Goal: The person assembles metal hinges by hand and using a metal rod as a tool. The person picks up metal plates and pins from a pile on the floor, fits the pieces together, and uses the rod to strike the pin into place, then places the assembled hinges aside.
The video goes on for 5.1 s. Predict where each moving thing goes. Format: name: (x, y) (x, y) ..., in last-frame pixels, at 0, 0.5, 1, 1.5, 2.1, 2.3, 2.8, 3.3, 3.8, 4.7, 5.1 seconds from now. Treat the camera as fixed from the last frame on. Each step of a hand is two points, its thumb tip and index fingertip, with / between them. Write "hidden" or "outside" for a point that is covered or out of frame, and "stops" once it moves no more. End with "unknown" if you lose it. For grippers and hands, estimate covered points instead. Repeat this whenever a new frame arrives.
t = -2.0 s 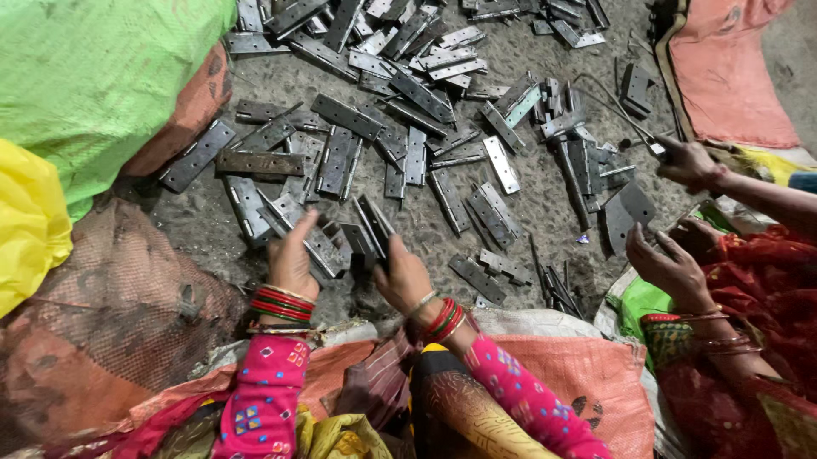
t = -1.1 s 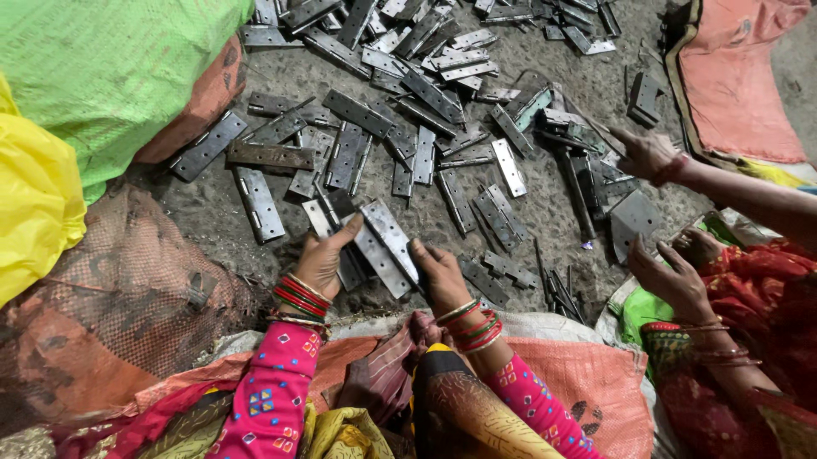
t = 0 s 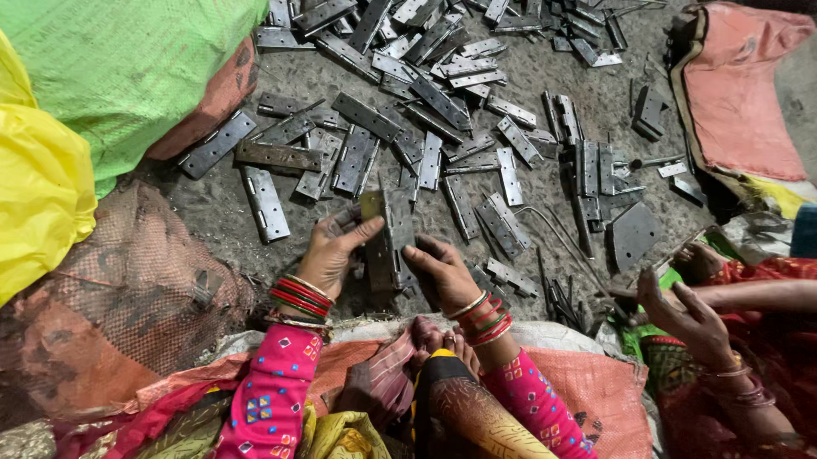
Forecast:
stack of metal hinges: (384, 240) (374, 227) (383, 236) (388, 246) (368, 231) (356, 246) (334, 239) (328, 243) (372, 260) (344, 230) (341, 232)
steel hinge: (461, 208) (461, 208) (461, 208) (461, 208) (461, 208) (461, 208) (461, 208) (461, 208) (461, 208) (461, 208) (450, 195)
dark steel hinge: hidden hidden hidden hidden hidden hidden (392, 233) (410, 233) hidden hidden hidden
left hand: (377, 226)/(376, 217) (391, 227)/(383, 218) (385, 221)/(383, 219) (379, 226)/(382, 219) (376, 214)/(373, 216) (337, 196)/(344, 201) (328, 203)/(338, 200) (325, 203)/(334, 201) (334, 206)/(390, 218) (352, 213)/(346, 208) (352, 214)/(346, 212)
right hand: (410, 249)/(398, 235) (385, 261)/(387, 255) (394, 257)/(389, 251) (418, 244)/(402, 244) (382, 250)/(384, 251) (393, 238)/(392, 229) (382, 268)/(400, 249) (430, 244)/(432, 237) (363, 207)/(350, 193) (449, 215)/(472, 205) (450, 214)/(468, 207)

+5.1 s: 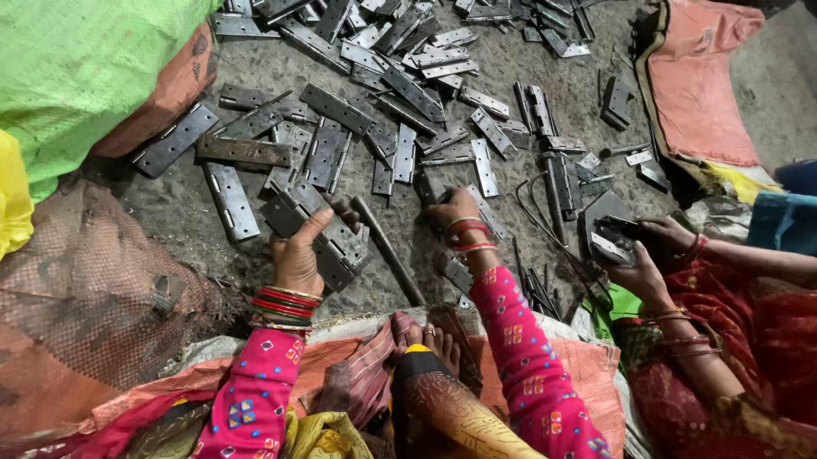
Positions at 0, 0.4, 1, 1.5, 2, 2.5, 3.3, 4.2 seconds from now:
stack of metal hinges: (318, 233) (317, 234) (325, 235) (331, 235) (334, 238) (336, 221) (344, 229) (348, 223)
metal rod: (388, 250) (388, 250) (388, 250) (388, 250) (388, 250) (395, 239) (364, 233) (393, 247)
steel hinge: (430, 194) (407, 199) hidden hidden hidden hidden hidden hidden
steel hinge: (485, 214) (485, 214) (469, 204) (468, 196) hidden hidden hidden hidden
left hand: (329, 215)/(323, 213) (324, 212)/(323, 207) (328, 223)/(318, 210) (328, 211)/(327, 204) (337, 219)/(333, 209) (363, 220)/(341, 191) (366, 229)/(348, 206) (366, 226)/(350, 198)
right hand: (431, 210)/(448, 202) (417, 199)/(425, 200) (467, 216)/(484, 208) (474, 208)/(481, 203) (402, 244)/(417, 243) (409, 265)/(420, 265) (408, 277)/(409, 256) (414, 261)/(398, 239)

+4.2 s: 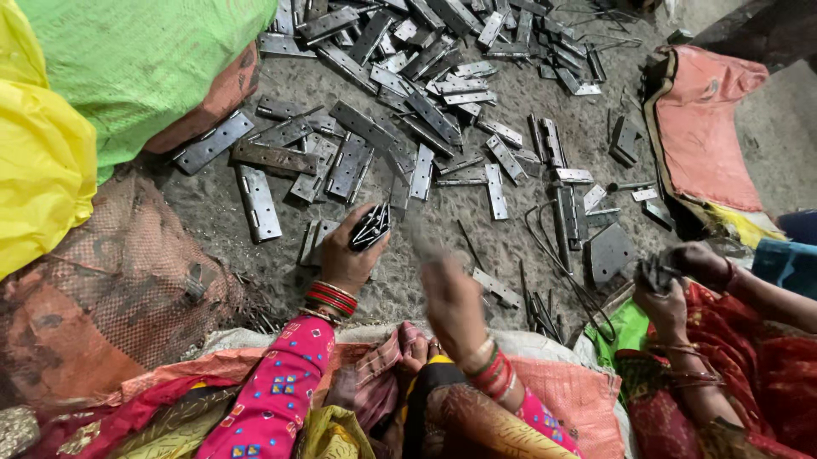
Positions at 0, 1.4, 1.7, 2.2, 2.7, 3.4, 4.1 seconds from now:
metal rod: (419, 240) (505, 204) (374, 244) (399, 223) (395, 225) (468, 212) hidden
right hand: (432, 260)/(418, 240) (490, 297)/(474, 283) (405, 288)/(399, 284) (427, 267)/(418, 262) (429, 275)/(416, 268) (479, 297)/(452, 297) (503, 284)/(507, 274)

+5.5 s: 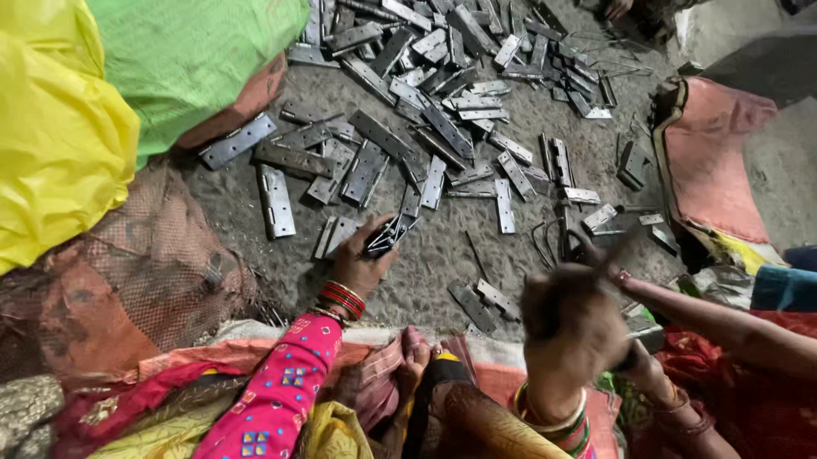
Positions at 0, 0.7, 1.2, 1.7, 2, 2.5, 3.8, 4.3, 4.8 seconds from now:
metal rod: (610, 259) hidden hidden (683, 340) (466, 248) (443, 226) (569, 293) (598, 256) (583, 261)
right hand: (553, 320)/(525, 322) (494, 292)/(478, 303) (501, 294)/(482, 315) (523, 298)/(496, 311) (486, 295)/(479, 319) (469, 286)/(461, 322) (637, 283)/(631, 272) (633, 290)/(629, 272) (633, 293)/(631, 276)

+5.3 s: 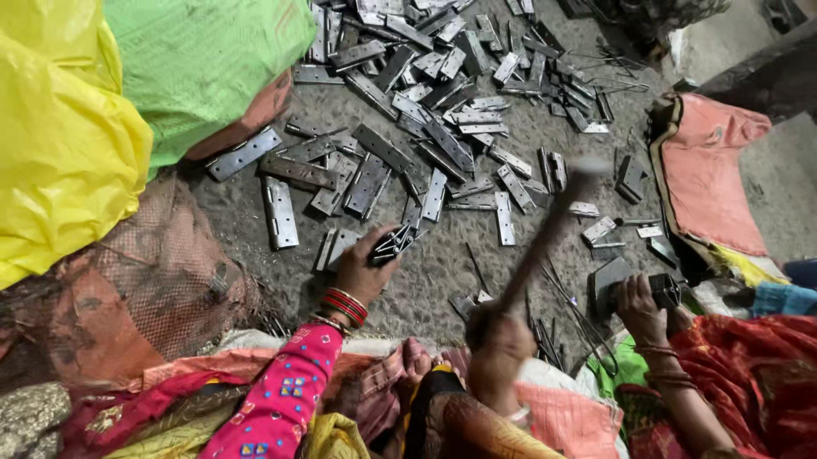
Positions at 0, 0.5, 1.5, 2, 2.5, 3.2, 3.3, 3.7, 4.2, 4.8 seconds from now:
stack of metal hinges: (391, 245) (392, 244) (390, 244) (395, 248) (390, 239) (365, 236) (364, 237) (398, 250) (420, 260) (412, 274)
metal rod: (541, 249) (588, 269) (527, 236) (501, 255) (489, 237) (432, 269) (421, 266) hidden hidden hidden
left hand: (398, 251)/(395, 221) (399, 252)/(397, 222) (398, 249)/(396, 220) (401, 251)/(398, 222) (393, 249)/(390, 216) (382, 230)/(374, 214) (376, 223)/(368, 212) (409, 249)/(406, 239) (427, 258)/(425, 249) (413, 252)/(420, 250)
right hand: (629, 293)/(626, 274) (629, 294)/(627, 273) (630, 290)/(630, 274) (479, 313)/(469, 324) (474, 305)/(458, 311) (443, 296)/(454, 306) (440, 294)/(453, 293) (411, 276)/(414, 271) (427, 287)/(429, 275) (474, 266)/(468, 266)

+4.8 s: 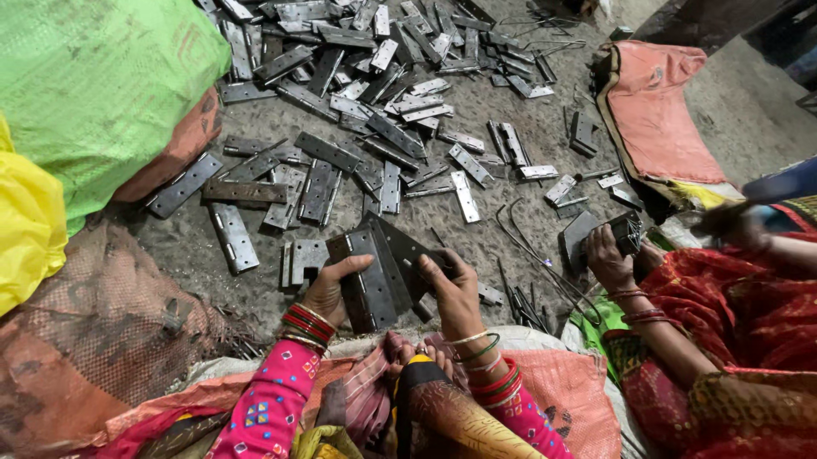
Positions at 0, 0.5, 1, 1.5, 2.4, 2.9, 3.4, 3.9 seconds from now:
stack of metal hinges: (366, 280) (299, 253) (244, 242) (247, 246) (230, 246) (238, 247) stops
wide dark steel hinge: (406, 259) (397, 202) (367, 239) (374, 208) (352, 262) (348, 237) (354, 261) (370, 229)
left hand: (364, 259)/(373, 256) (294, 234)/(300, 229) (231, 216)/(232, 212) (239, 220)/(243, 213) (206, 217)/(216, 210) (214, 221)/(223, 216) (215, 225)/(223, 217) (219, 220)/(227, 214)
right hand: (425, 261)/(420, 262) (427, 238)/(427, 234) (388, 259)/(396, 260) (395, 243)/(397, 249) (367, 271)/(371, 285) (377, 248)/(372, 256) (376, 274)/(381, 286) (376, 253)/(374, 264)

